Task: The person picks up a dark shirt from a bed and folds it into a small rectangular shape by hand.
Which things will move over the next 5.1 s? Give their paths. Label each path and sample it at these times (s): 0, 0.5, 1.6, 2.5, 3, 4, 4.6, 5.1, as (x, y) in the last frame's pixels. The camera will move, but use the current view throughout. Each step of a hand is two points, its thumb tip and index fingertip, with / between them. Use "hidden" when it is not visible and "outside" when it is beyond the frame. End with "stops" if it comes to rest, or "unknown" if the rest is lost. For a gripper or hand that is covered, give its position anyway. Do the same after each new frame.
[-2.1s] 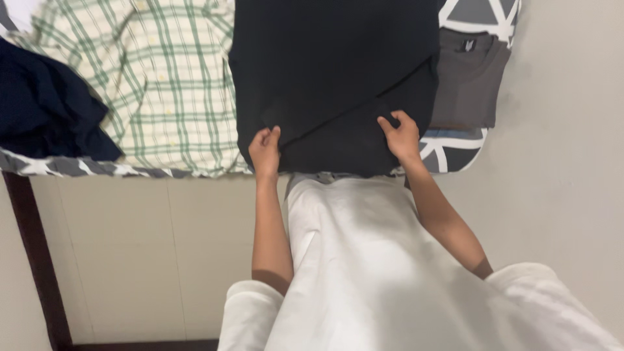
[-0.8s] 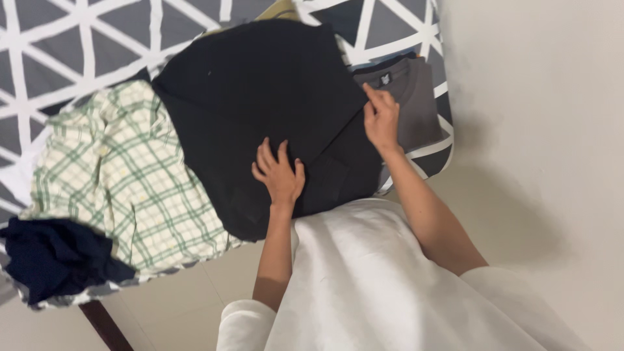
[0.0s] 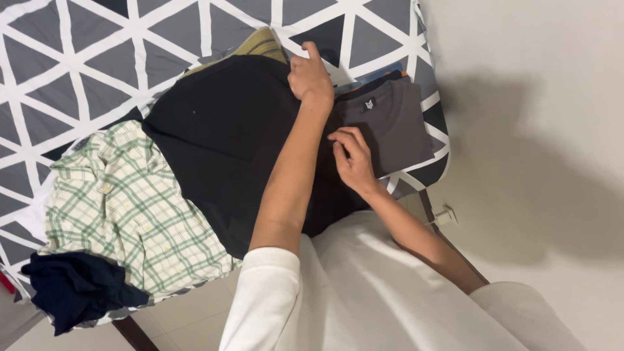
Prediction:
black shirt: (252, 154) (245, 147) (229, 149) (225, 146) (226, 139) (227, 134) (221, 143) (231, 143)
left hand: (321, 76)/(300, 46) (299, 63)/(282, 38) (233, 75)/(213, 70) (245, 83)/(226, 61) (273, 79)/(255, 49) (212, 77)/(211, 84) (248, 109)/(224, 86) (252, 108)/(223, 88)
right hand: (337, 143)/(333, 136) (317, 145)/(327, 135) (251, 167)/(249, 159) (254, 168)/(246, 160) (260, 170)/(246, 156) (255, 167)/(246, 159) (264, 166)/(256, 156) (239, 87)/(241, 50)

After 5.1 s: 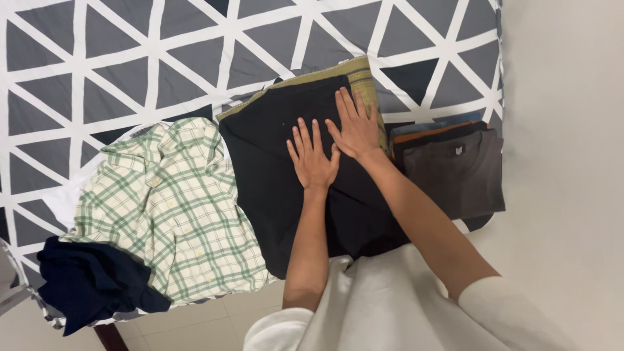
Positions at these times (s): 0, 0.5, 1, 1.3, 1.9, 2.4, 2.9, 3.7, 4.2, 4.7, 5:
black shirt: (304, 171) (304, 166) (308, 166) (315, 177) (314, 199) (308, 200) (314, 216) (344, 212) (350, 236) (345, 217) (330, 214)
left hand: (334, 144)/(313, 120) (333, 143)/(311, 119) (332, 147)/(311, 121) (341, 170)/(325, 143) (350, 242)/(359, 239) (348, 243)/(353, 236) (344, 248)/(339, 233) (372, 266)/(365, 264) (375, 286)/(365, 282) (356, 275)/(351, 269) (341, 216)/(328, 212)
right hand: (328, 123)/(339, 92) (327, 124)/(338, 86) (374, 224)/(380, 202) (393, 253)/(403, 237) (401, 275)/(413, 270) (400, 262)/(403, 250) (361, 303)/(367, 301) (404, 277)/(405, 264) (403, 284)/(409, 271) (404, 284)/(415, 276) (361, 293)/(375, 285)

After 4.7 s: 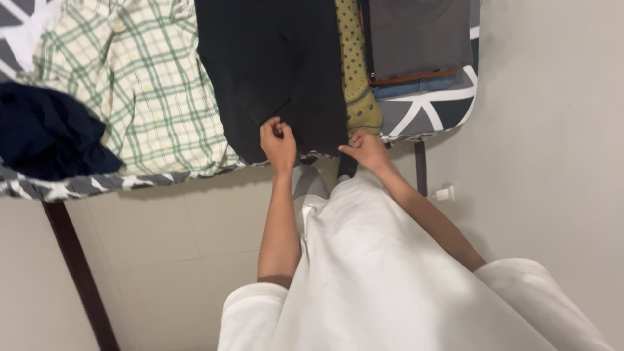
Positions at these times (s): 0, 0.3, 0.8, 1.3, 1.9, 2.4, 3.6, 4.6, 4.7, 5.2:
black shirt: (273, 60) (251, 44) (246, 34) (238, 23) (248, 25) (248, 26) (263, 102) (257, 79) (259, 75) (246, 53)
left hand: (285, 124)/(281, 120) (264, 49)/(255, 51) (255, 19)/(248, 16) (304, 77)/(307, 47) (291, 31)/outside (280, 1)/outside (286, 155)/(280, 148) (229, 166)/(225, 162) (225, 152)/(220, 148) (216, 115)/(216, 114)
right hand: (340, 148)/(353, 142) (286, 136)/(302, 130) (271, 128)/(277, 122) (283, 112)/(306, 93) (284, 118)/(309, 102) (292, 125)/(322, 102) (324, 150)/(329, 140) (258, 159)/(258, 151) (249, 150)/(249, 142) (220, 125)/(222, 113)

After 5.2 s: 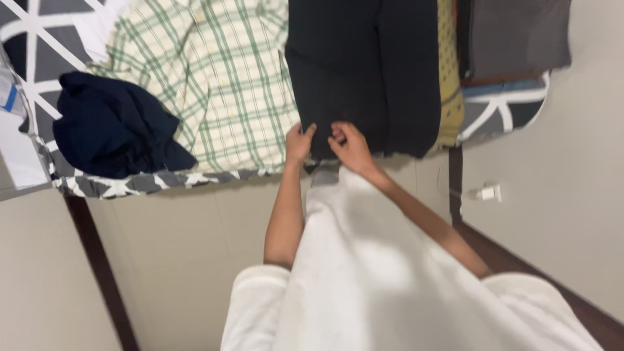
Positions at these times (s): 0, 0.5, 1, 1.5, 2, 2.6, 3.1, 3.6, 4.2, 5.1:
black shirt: (363, 63) (354, 70) (352, 59) (343, 48) (351, 34) (347, 31) (342, 30) (338, 28) (364, 48) (353, 23)
left hand: (313, 124)/(307, 121) (304, 118)/(296, 112) (324, 107)/(314, 98) (284, 61)/(291, 67) (310, 12)/(299, 5) (357, 8)/outside (339, 10)/(340, 3) (344, 22)/(350, 13) outside outside
right hand: (330, 140)/(333, 127) (317, 134)/(319, 120) (319, 132)/(325, 102) (313, 134)/(318, 123) (337, 138)/(345, 133) (362, 136)/(368, 142) (364, 139)/(366, 140) (365, 132)/(379, 128) (329, 60)/(352, 45) (347, 34)/(362, 24)

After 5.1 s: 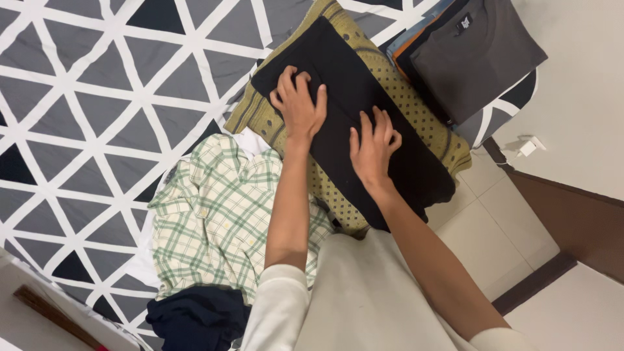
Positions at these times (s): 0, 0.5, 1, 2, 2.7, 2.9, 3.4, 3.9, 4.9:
black shirt: (353, 122) (355, 122) (356, 119) (351, 123) (352, 123) (355, 124) (357, 121) (352, 117) (330, 92)
left hand: (321, 88)/(305, 76) (319, 90)/(300, 58) (302, 93)/(268, 55) (254, 96)/(247, 88) (266, 90)/(252, 93) (275, 84)/(258, 78) (270, 83)/(238, 76) (327, 99)/(303, 74) (315, 76)/(289, 51)
right hand: (353, 132)/(361, 116) (332, 141)/(344, 112) (333, 144)/(343, 114) (339, 143)/(350, 112) (337, 146)/(347, 114) (337, 147)/(348, 115) (337, 145)/(348, 113) (336, 141)/(346, 109) (318, 120)/(329, 89)

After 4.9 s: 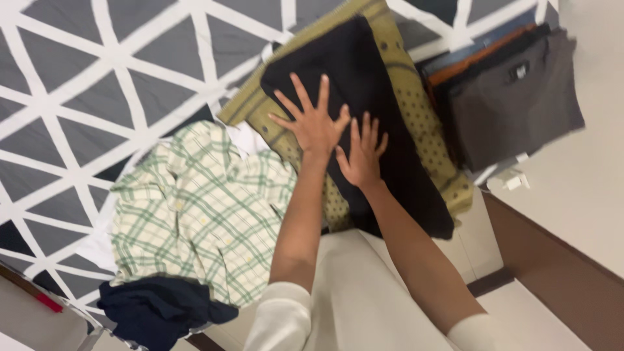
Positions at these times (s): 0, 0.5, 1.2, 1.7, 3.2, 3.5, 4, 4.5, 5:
black shirt: (359, 127) (400, 155) (424, 168) (388, 170) (369, 128) (370, 125) (363, 128) (370, 134) (368, 171)
left hand: (347, 109)/(325, 78) (391, 192)/(363, 176) (403, 209)/(385, 206) (366, 215)/(352, 211) (285, 66)/(265, 61) (279, 64)/(253, 54) (358, 87)/(331, 54) (327, 107)/(307, 82) (369, 251)/(344, 239)
right hand: (338, 149)/(356, 121) (412, 178)/(424, 153) (434, 213)/(434, 193) (406, 218)/(413, 200) (371, 147)/(377, 126) (369, 140)/(372, 123) (365, 150)/(371, 118) (372, 153)/(377, 119) (438, 202)/(456, 187)

